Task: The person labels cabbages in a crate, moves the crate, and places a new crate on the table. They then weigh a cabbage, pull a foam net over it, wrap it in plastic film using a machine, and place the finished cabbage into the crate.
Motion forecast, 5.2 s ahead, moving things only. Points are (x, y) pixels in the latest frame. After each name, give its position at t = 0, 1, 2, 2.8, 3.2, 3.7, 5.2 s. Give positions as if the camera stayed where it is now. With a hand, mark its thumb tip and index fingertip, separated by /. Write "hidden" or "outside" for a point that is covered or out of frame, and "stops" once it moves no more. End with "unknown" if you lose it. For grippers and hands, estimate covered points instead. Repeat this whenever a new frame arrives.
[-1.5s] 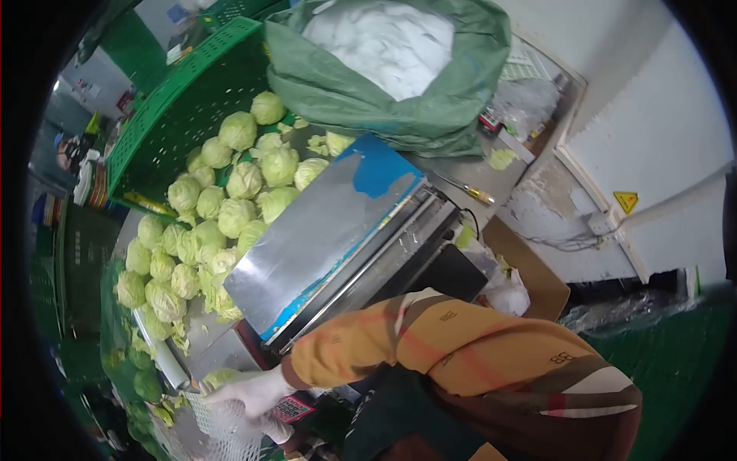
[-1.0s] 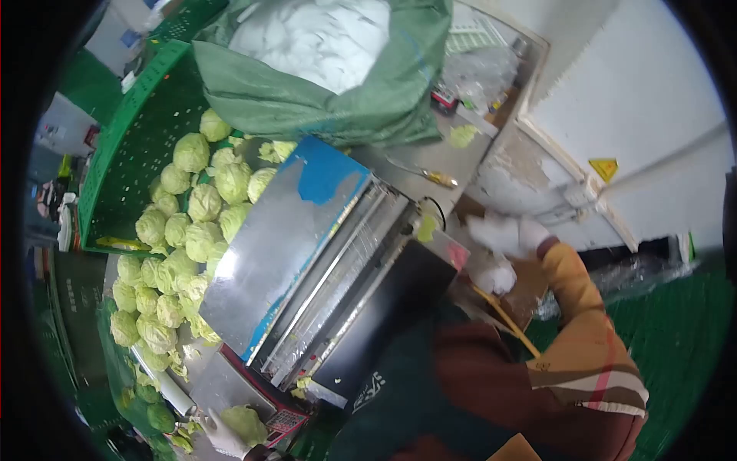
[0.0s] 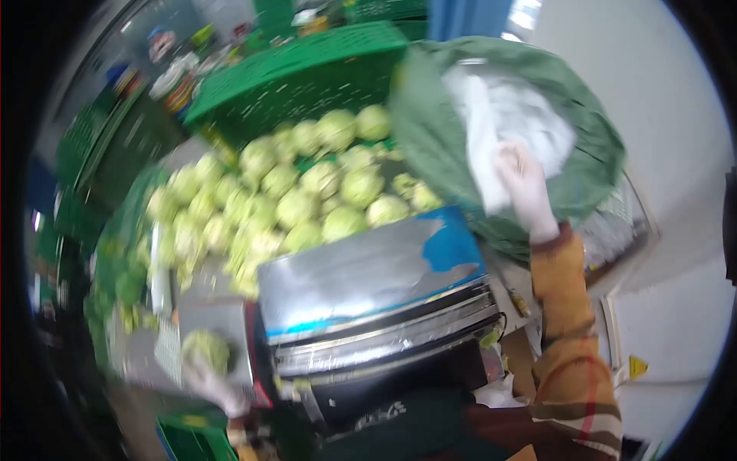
pale green cabbage: (205, 353) (205, 356) (205, 356) (205, 356) (205, 356) (205, 356) (251, 378)
white foam net sleeve: (485, 144) outside outside outside (217, 438) (217, 386) (242, 385)
left hand: (201, 353)/(189, 349) (215, 416)/(211, 389) (219, 416)/(235, 410) (203, 425)/(213, 435) (214, 425)/(219, 414) (231, 397)/(239, 399) (225, 371)/(242, 345)
right hand: (498, 169)/(493, 161) (239, 415)/(227, 404) (238, 420)/(220, 414) (241, 423)/(240, 422) (231, 385)/(231, 391) (208, 320)/(217, 325) (270, 328)/(275, 330)

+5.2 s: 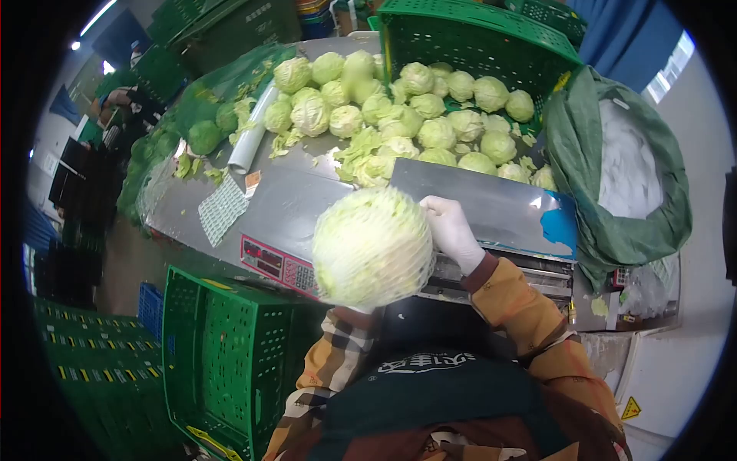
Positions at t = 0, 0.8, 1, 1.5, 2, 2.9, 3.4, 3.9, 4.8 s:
pale green cabbage: (372, 247) (513, 207) (516, 207) (515, 195) (531, 217) (531, 217) (498, 209) (492, 264) (460, 332)
white foam net sleeve: (375, 244) (513, 203) (517, 204) (518, 195) (532, 219) (532, 219) (498, 211) (492, 264) (460, 332)
clear plastic film sheet: hidden hidden hidden hidden hidden (514, 305) (500, 218) (490, 280) (468, 333)
left hand: (339, 230)/(371, 212) (472, 207)/(479, 180) (484, 200)/(489, 174) (486, 179)/(475, 178) (473, 216)/(467, 185) (433, 300)/(440, 275) (500, 170)/(495, 160) (505, 253)/(491, 263) (423, 324)/(424, 328)
right hand: (418, 207)/(417, 213) (519, 246)/(536, 200) (516, 248)/(543, 201) (524, 221)/(533, 185) (548, 264)/(558, 227) (618, 328)/(609, 322) (534, 223)/(539, 183) (545, 259)/(514, 260) (543, 328)/(533, 329)

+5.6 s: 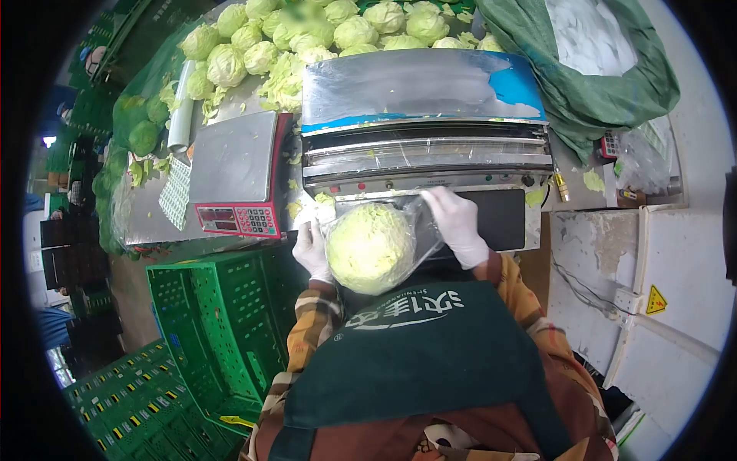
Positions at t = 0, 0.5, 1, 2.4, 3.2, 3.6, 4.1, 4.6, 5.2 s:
pale green cabbage: (371, 248) (370, 285) (365, 297) (199, 292) stops
pale green cabbage: (227, 66) (227, 66) (227, 66) (227, 66) (204, 62) (280, 43) (299, 54) (352, 57) (395, 49)
white foam net sleeve: (371, 248) (370, 285) (365, 297) (199, 292) stops
small knife with yellow handle: (558, 179) (558, 179) (558, 179) (558, 179) (558, 179) (558, 179) (555, 170) (552, 161) (503, 74)
clear plastic film sheet: (380, 242) (366, 274) (365, 297) (199, 292) stops
left hand: (311, 222)/(315, 223) (327, 225)/(343, 217) (285, 260)/(321, 242) (193, 97)/(183, 109) (184, 74)/(201, 59) (290, 79)/(250, 39) (301, 76)/(258, 54) (348, 78)/(313, 47) (409, 54)/(362, 29)
right hand: (428, 202)/(425, 194) (341, 247)/(342, 241) (284, 319)/(275, 316) (418, 99)/(401, 100) (396, 67)/(397, 55) (287, 24)/outside (496, 30)/(489, 4) (562, 165)/(566, 166) (503, 76)/(500, 61)

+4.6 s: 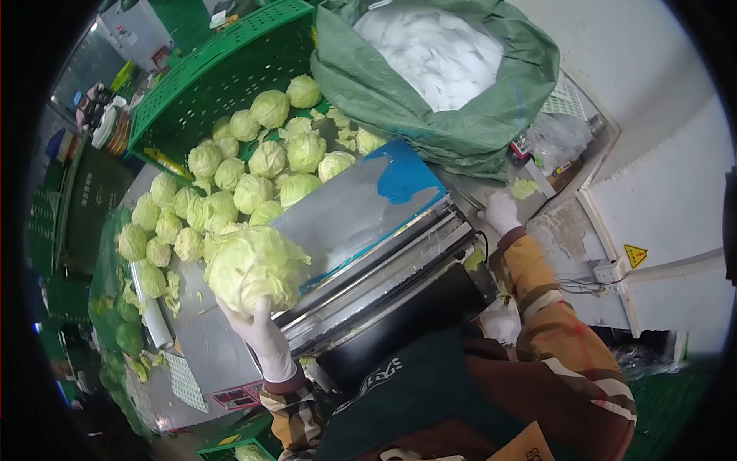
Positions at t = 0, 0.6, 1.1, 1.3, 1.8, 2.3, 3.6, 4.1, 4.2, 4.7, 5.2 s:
pale green cabbage: (254, 270) (283, 227) (275, 229) (274, 230) (238, 260) (198, 358) (189, 353) stops
white foam net sleeve: hidden hidden hidden hidden hidden hidden (309, 340) (287, 402) (286, 413) (285, 405) (301, 429)
small knife with yellow handle: (474, 205) (373, 206) (270, 212) (264, 202) (267, 122) hidden hidden hidden hidden hidden hidden
left hand: (262, 297)/(222, 275) (295, 232)/(248, 224) (298, 233)/(248, 228) (297, 231)/(248, 228) (210, 285)/(226, 255) (194, 358)/(180, 364) (210, 292)/(191, 262) (199, 389)/(195, 351) (206, 397)/(204, 363) (212, 397)/(207, 374) (220, 399)/(211, 381)
right hand: (484, 205)/(489, 202) (377, 218)/(369, 195) (296, 226)/(290, 193) (297, 216)/(289, 189) (284, 127)/(293, 94) (484, 203)/(485, 199) (226, 295)/(215, 290) (214, 368)/(211, 364) (208, 371)/(204, 366) (230, 400)/(220, 393) (212, 389)/(209, 385)

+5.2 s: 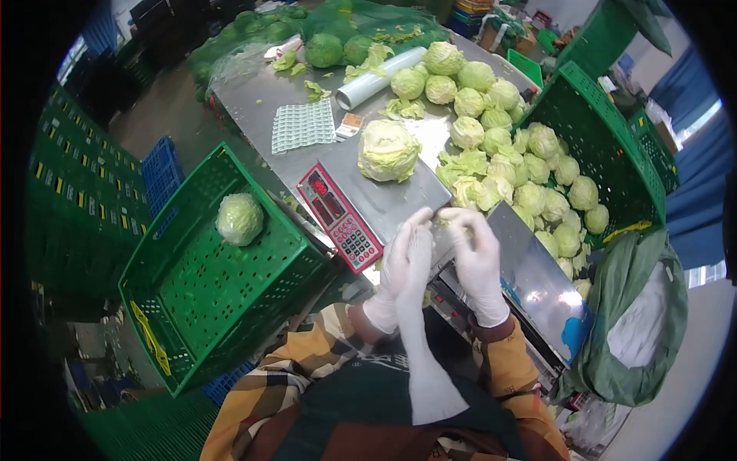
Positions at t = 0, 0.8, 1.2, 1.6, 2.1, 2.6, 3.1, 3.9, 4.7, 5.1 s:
pale green cabbage: (388, 151) (388, 151) (388, 151) (388, 151) (388, 151) (389, 152) (386, 167) (496, 283) (572, 301) (570, 301)
white foam net sleeve: (418, 340) (342, 227) (359, 246) (397, 237) (470, 240) (389, 158) (403, 207) (487, 283) (559, 292) (558, 292)
left hand: (420, 232)/(427, 213) (382, 210)/(403, 223) (390, 202)/(399, 216) (398, 226)/(426, 229) (418, 252)/(424, 259) (357, 127)/(350, 133) (347, 146)/(393, 144) (468, 247)/(499, 252) (564, 274)/(559, 275) (562, 282)/(558, 278)
right hand: (447, 230)/(448, 223) (443, 255)/(427, 253) (429, 251)/(417, 239) (477, 211)/(458, 204) (505, 199)/(494, 193) (443, 142)/(432, 145) (464, 193)/(444, 176) (544, 256)/(531, 254) (580, 317)/(576, 304) (579, 319)/(569, 307)

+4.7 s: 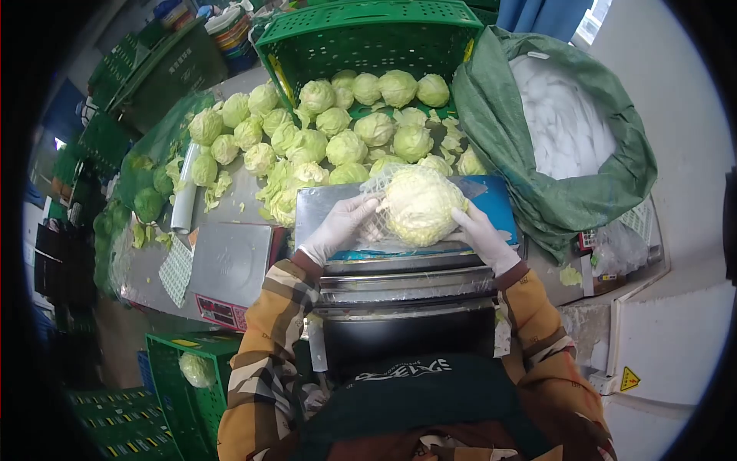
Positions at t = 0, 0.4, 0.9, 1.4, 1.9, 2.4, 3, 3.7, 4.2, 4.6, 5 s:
clear plastic film sheet: hidden hidden hidden hidden hidden hidden hidden (409, 281) (420, 302) (437, 174) (418, 224)
left hand: (375, 199)/(387, 197) (381, 207)/(382, 205) (303, 186)/(303, 185) (328, 222)/(333, 211) (372, 213)/(371, 212) (380, 212)/(383, 196) (296, 185)/(290, 178) (316, 284)/(341, 271) (311, 318)/(317, 306) (329, 98)/(341, 83) (401, 246)/(392, 179)
right hand: (451, 208)/(446, 194) (447, 213)/(438, 207) (454, 220)/(454, 206) (486, 256)/(493, 215) (433, 229)/(441, 173) (427, 229)/(437, 172) (428, 231)/(439, 171) (506, 267)/(482, 256) (526, 299)/(518, 298) (551, 125)/(541, 113) (445, 247)/(446, 182)

